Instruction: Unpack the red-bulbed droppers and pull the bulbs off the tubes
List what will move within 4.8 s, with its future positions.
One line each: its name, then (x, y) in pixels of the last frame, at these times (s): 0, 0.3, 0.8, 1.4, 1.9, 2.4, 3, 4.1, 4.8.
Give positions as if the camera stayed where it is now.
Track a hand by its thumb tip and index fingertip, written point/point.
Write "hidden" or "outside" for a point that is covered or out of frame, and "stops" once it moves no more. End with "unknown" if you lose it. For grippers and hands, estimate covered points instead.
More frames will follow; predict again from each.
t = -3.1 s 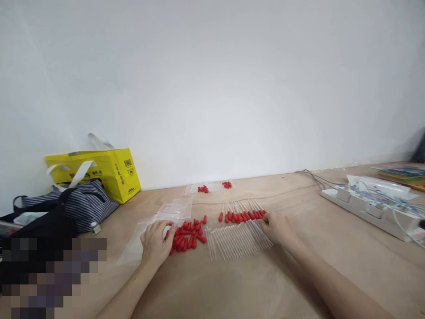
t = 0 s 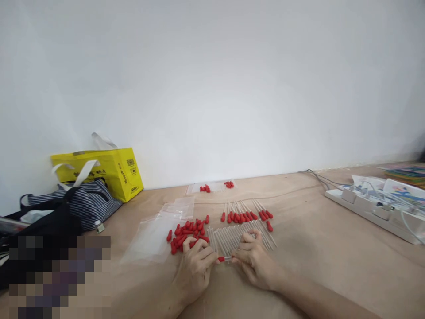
red rubber bulb: (220, 260) (192, 242) (189, 227) hidden hidden hidden hidden hidden hidden
clear dropper tube: (231, 258) (246, 240) (249, 227) hidden hidden hidden hidden hidden hidden
red rubber bulb: hidden hidden hidden hidden hidden hidden (222, 250) (197, 252) (179, 227)
clear dropper tube: hidden hidden hidden hidden hidden (243, 208) (240, 238) (247, 242) (239, 232)
left hand: (213, 257)/(216, 268) (194, 243)/(199, 247) (191, 231)/(194, 223) (205, 247)/(208, 243) (204, 247)/(208, 246) (204, 247)/(208, 249) (223, 255)/(227, 248) (202, 250)/(206, 252) (182, 226)/(180, 223)
right hand: (237, 259)/(238, 268) (245, 241)/(254, 256) (255, 232)/(244, 226) (251, 233)/(246, 232) (242, 212)/(245, 215) (241, 205)/(243, 212) (235, 240)/(238, 240) (250, 244)/(246, 249) (244, 242)/(234, 236)

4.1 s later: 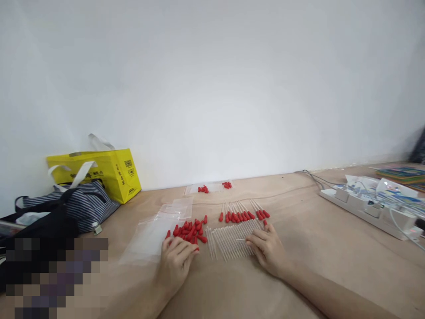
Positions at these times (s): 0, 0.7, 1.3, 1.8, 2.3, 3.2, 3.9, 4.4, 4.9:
red rubber bulb: (195, 251) (178, 226) (177, 231) hidden hidden hidden hidden hidden hidden
clear dropper tube: (244, 240) (236, 231) hidden hidden hidden hidden hidden hidden hidden
red rubber bulb: hidden hidden hidden (234, 218) (219, 234) (220, 252) (210, 245) (194, 225) (181, 221)
clear dropper tube: hidden hidden hidden hidden (238, 221) (231, 251) (249, 225) (249, 229) hidden
left hand: (200, 249)/(204, 251) (181, 226)/(178, 223) (183, 229)/(181, 232) (177, 232)/(182, 228) (224, 229)/(228, 231) (219, 251)/(218, 258) (209, 247)/(214, 249) (193, 229)/(196, 222) (181, 226)/(178, 227)
right hand: (247, 243)/(243, 247) (241, 241)/(231, 235) (238, 215)/(240, 217) (236, 212)/(238, 217) (223, 231)/(222, 244) (232, 250)/(231, 254) (249, 224)/(244, 230) (254, 230)/(245, 226) (250, 232)/(244, 227)

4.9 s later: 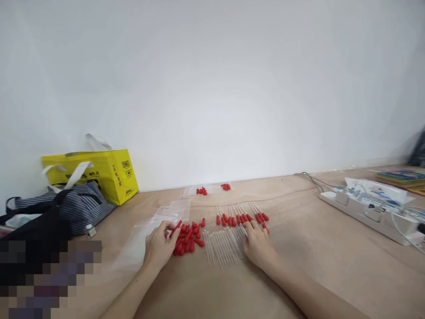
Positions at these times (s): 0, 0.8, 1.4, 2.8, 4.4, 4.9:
red rubber bulb: hidden (229, 220) (225, 228) (207, 261) hidden hidden
clear dropper tube: hidden (227, 213) (236, 229) (238, 256) hidden hidden
left hand: (178, 230)/(175, 231) (177, 229)/(175, 234) (220, 233)/(225, 235) (204, 263)/(206, 271) (203, 252)/(200, 258) (207, 255)/(208, 258)
right hand: (250, 237)/(243, 232) (233, 223)/(232, 222) (227, 229)/(228, 234) (243, 252)/(242, 260) (231, 213)/(232, 215) (236, 206)/(237, 211)

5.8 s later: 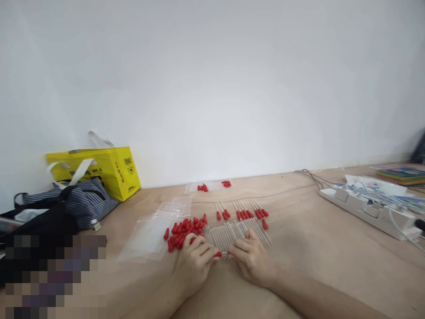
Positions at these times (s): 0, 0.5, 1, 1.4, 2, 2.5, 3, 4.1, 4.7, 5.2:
red rubber bulb: (217, 254) (207, 255) (176, 227) (171, 230) hidden hidden hidden hidden hidden hidden
clear dropper tube: (228, 253) (230, 251) (249, 228) (246, 234) hidden hidden hidden hidden hidden hidden
red rubber bulb: hidden hidden hidden hidden (248, 215) (235, 235) (226, 256) (272, 219) (270, 225) (270, 225)
clear dropper tube: hidden hidden hidden hidden hidden (221, 237) (217, 256) (218, 238) (217, 239) hidden
clear dropper tube: hidden hidden hidden hidden hidden (257, 204) (257, 204) (257, 204) (257, 204) (265, 200)
left hand: (218, 254)/(218, 259) (204, 255)/(206, 263) (178, 227)/(180, 220) (179, 229)/(175, 228) (169, 225)/(169, 226) (208, 248)/(212, 234) (216, 253)/(214, 260) (220, 229)/(221, 230) (218, 228)/(217, 218) (208, 230)/(207, 225)
right hand: (231, 253)/(227, 257) (237, 251)/(234, 258) (253, 229)/(244, 223) (244, 230)/(243, 229) (249, 211)/(250, 210) (238, 236)/(237, 239) (231, 254)/(226, 255) (266, 218)/(268, 226) (261, 211)/(265, 221) (266, 201)/(266, 211)

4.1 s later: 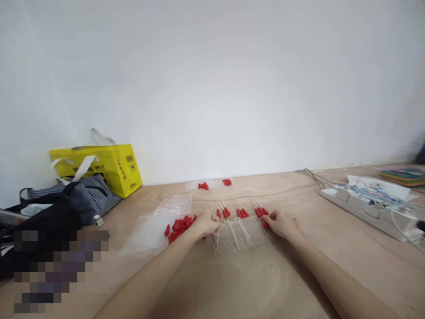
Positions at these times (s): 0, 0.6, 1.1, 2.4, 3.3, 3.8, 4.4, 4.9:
red rubber bulb: (265, 212) (265, 212) (269, 206) (237, 241) (269, 218) stops
clear dropper tube: (258, 203) (258, 203) (265, 198) (204, 241) (212, 235) hidden hidden hidden
red rubber bulb: hidden hidden (261, 212) (261, 212) (261, 212) (261, 213) (225, 249) (223, 259)
clear dropper tube: hidden hidden (255, 203) (255, 203) (255, 203) (254, 204) (215, 246) (214, 259)
left hand: (219, 226)/(221, 227) (218, 225)/(216, 215) (207, 227)/(207, 222) (202, 243)/(205, 249) (210, 231)/(210, 234) (208, 223)/(208, 220) (213, 245)/(219, 239) (210, 257)/(211, 262)
right hand: (266, 217)/(268, 224) (260, 209)/(264, 219) (266, 200)/(265, 209) (239, 242)/(239, 247) (268, 212)/(271, 222) (257, 208)/(263, 213) (230, 250)/(234, 258) (230, 262)/(227, 264)

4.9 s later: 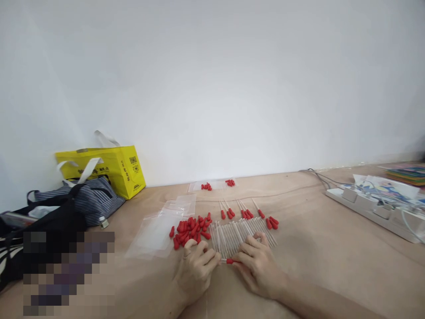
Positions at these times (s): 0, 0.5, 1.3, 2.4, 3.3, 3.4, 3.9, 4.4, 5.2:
red rubber bulb: (230, 261) (254, 233) (271, 210) (273, 209) (273, 209) (273, 209) hidden hidden hidden
clear dropper tube: (220, 261) (207, 246) (224, 233) hidden hidden hidden hidden hidden hidden
red rubber bulb: (261, 214) (261, 214) (261, 214) (233, 257) (236, 266) (244, 248) (271, 206) (270, 208) hidden
clear dropper tube: (256, 205) (256, 205) (256, 205) (222, 255) (227, 264) (220, 254) (223, 218) (228, 230) hidden
left hand: (217, 259)/(218, 264) (201, 242)/(207, 246) (231, 226)/(229, 222) (223, 257)/(227, 253) (221, 263)/(226, 265) (215, 256)/(221, 259) (226, 217)/(229, 212) (234, 224)/(231, 221) (213, 242)/(216, 245)
right hand: (237, 264)/(234, 265) (255, 236)/(252, 237) (264, 206)/(267, 210) (232, 257)/(233, 261) (241, 268)/(238, 271) (246, 249)/(244, 253) (268, 206)/(270, 210) (265, 209)/(266, 214) (250, 212)/(253, 217)

